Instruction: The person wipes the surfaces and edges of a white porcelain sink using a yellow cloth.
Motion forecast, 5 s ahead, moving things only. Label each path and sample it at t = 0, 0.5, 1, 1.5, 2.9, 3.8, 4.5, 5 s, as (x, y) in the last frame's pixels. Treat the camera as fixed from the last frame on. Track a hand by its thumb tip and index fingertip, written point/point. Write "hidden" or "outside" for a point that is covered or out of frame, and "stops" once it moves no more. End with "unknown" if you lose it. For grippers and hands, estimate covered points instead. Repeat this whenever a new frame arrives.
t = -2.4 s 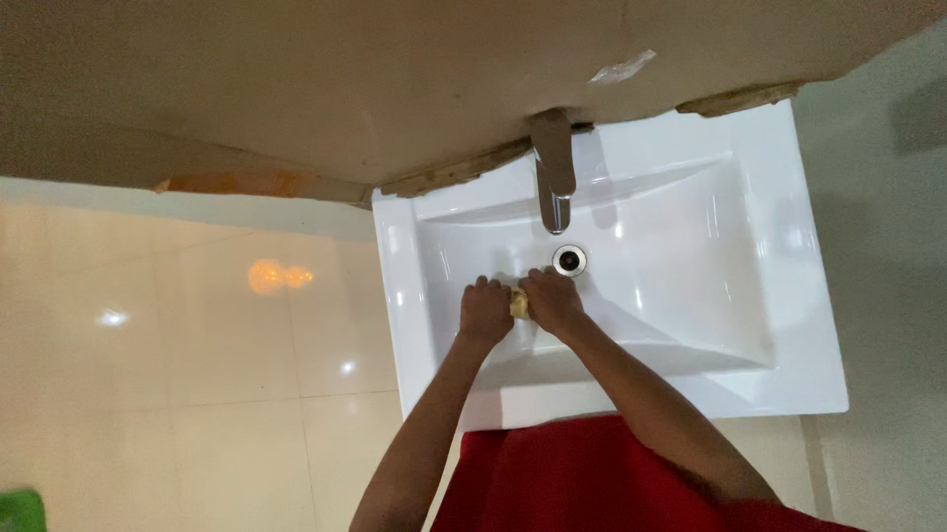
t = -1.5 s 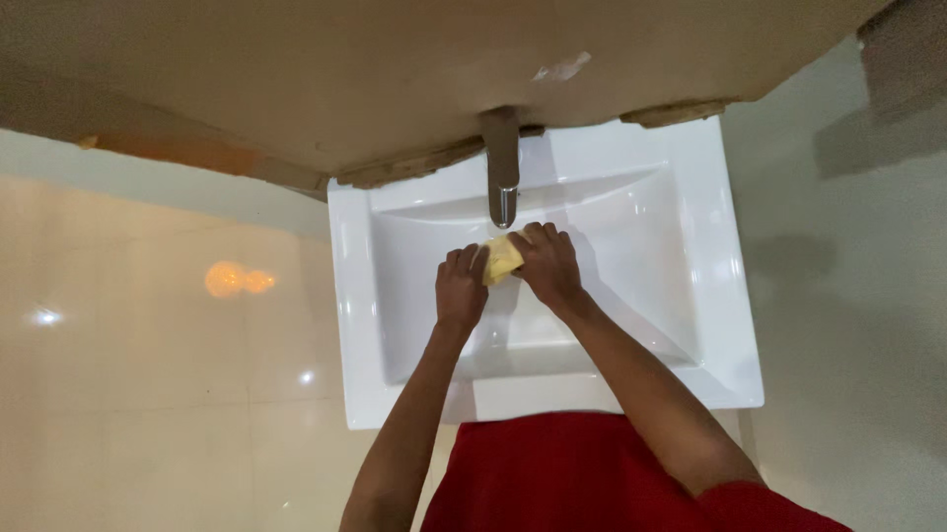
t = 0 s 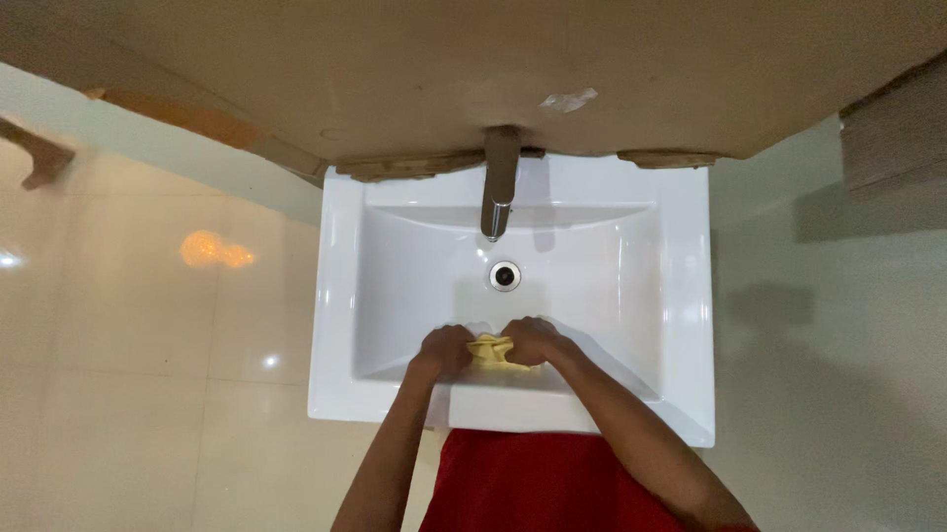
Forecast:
yellow cloth: (491, 352) (536, 251) (545, 255) (546, 311) (581, 243) (587, 357) (607, 232) (610, 241)
left hand: (463, 355)/(469, 354) (513, 256)/(521, 241) (528, 257)/(532, 248) (524, 315)/(534, 303) (566, 258)/(568, 230) (569, 352)/(573, 347) (612, 260)/(597, 214) (597, 256)/(604, 232)
right hand: (512, 358)/(511, 353) (565, 257)/(552, 236) (566, 250)/(563, 236) (561, 318)/(558, 301) (601, 249)/(599, 241) (613, 362)/(618, 358) (630, 237)/(610, 216) (636, 253)/(625, 240)

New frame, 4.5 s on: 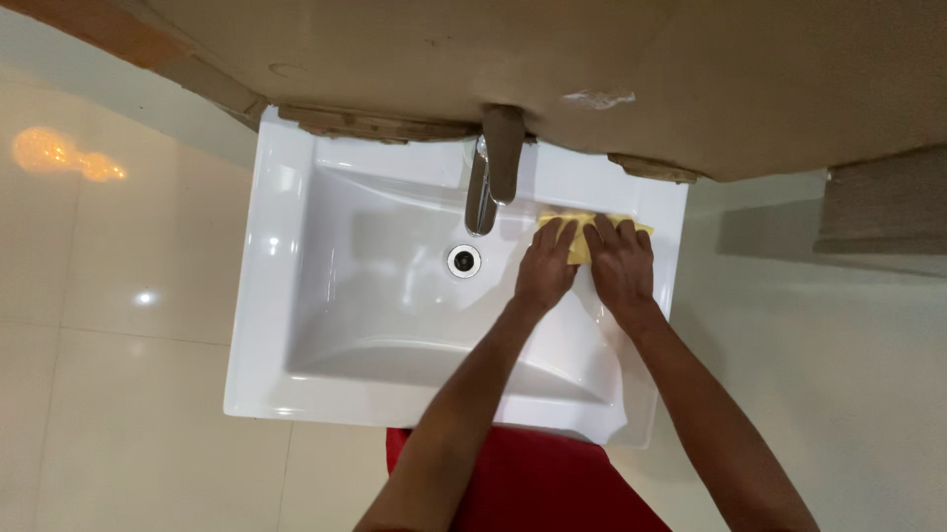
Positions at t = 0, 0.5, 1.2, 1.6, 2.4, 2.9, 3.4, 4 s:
yellow cloth: (582, 239) (580, 248) (560, 347) (551, 368) (543, 413) (695, 310) (674, 263) (668, 253)
left hand: (579, 267)/(574, 219) (563, 259)/(574, 236) (548, 350)/(561, 334) (549, 385)/(541, 368) (551, 382)/(551, 356) (465, 349)/(456, 329) (452, 350)/(446, 344) (452, 352)/(447, 346)
right hand: (604, 248)/(589, 224) (607, 265)/(599, 251) (586, 363)/(581, 349) (568, 381)/(567, 380) (528, 407)/(539, 379) (686, 317)/(712, 291) (649, 259)/(664, 219) (644, 235)/(652, 198)

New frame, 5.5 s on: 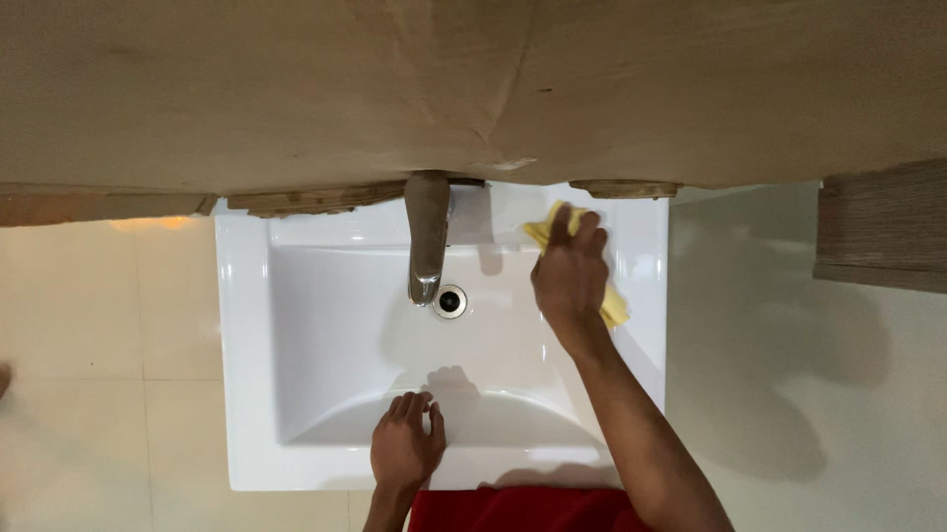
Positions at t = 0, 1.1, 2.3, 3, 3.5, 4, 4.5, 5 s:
yellow cloth: (577, 263) (582, 270) (671, 281) (675, 289) (657, 284) (674, 327) (687, 310) (681, 321)
right hand: (553, 256)/(576, 207) (557, 252)/(555, 209) (650, 258)/(661, 216) (652, 266)/(670, 233) (630, 266)/(624, 228) (645, 316)/(635, 276) (666, 293)/(660, 257) (652, 306)/(643, 270)

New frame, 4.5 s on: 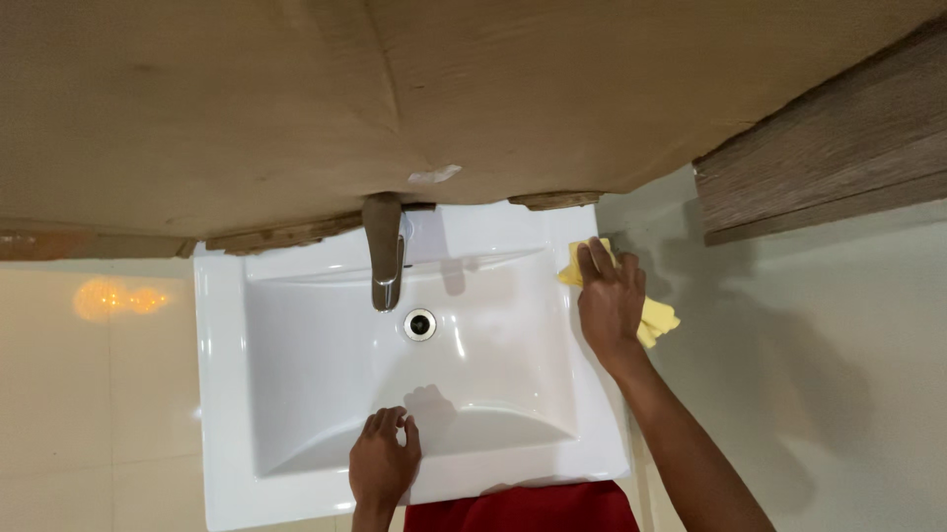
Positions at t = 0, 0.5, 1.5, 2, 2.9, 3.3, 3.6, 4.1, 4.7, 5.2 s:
yellow cloth: (617, 291) (612, 299) (621, 307) (624, 307) (613, 253) (601, 318) (594, 306) (606, 379) (604, 302) (594, 356)
right hand: (597, 280)/(584, 249) (586, 292)/(570, 260) (598, 301)/(579, 267) (602, 296)/(588, 266) (592, 237)/(588, 207) (584, 310)/(569, 272) (576, 298)/(554, 264) (590, 362)/(583, 325) (586, 293)/(578, 254) (576, 339)/(562, 304)

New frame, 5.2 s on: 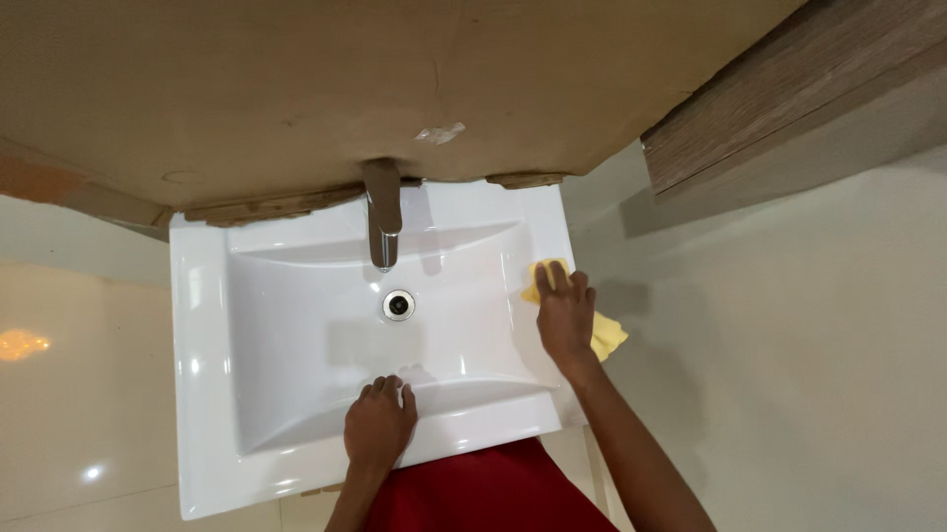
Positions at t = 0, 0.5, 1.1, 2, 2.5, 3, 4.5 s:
yellow cloth: (574, 309) (557, 256) (586, 350) (592, 366) (576, 293) (581, 326) (586, 372)
right hand: (557, 296)/(544, 264) (536, 245)/(527, 213) (570, 336)/(561, 299) (580, 358)/(561, 321) (553, 278)/(545, 246) (563, 316)/(545, 283) (569, 365)/(552, 328)

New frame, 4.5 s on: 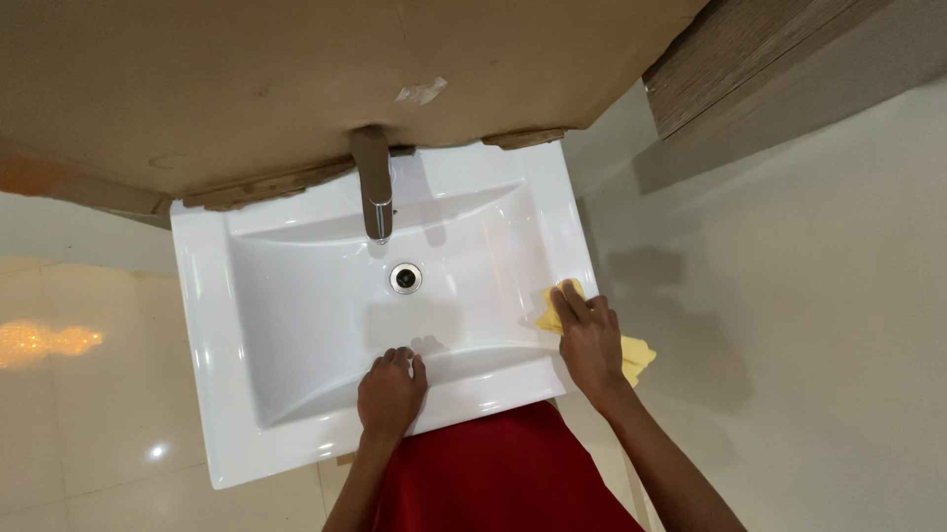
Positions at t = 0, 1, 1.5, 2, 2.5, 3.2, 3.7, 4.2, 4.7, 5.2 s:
yellow cloth: (596, 334) (585, 248) (610, 332) (587, 253) (595, 302) (602, 276) (589, 186) (589, 210) (602, 289) (608, 417)
right hand: (578, 328)/(560, 290) (566, 239)/(561, 205) (595, 326)/(584, 284) (568, 245)/(555, 211) (579, 297)/(556, 259) (592, 273)/(589, 237) (586, 176)/(572, 148) (588, 197)/(574, 172) (594, 273)/(588, 252) (600, 412)/(590, 403)

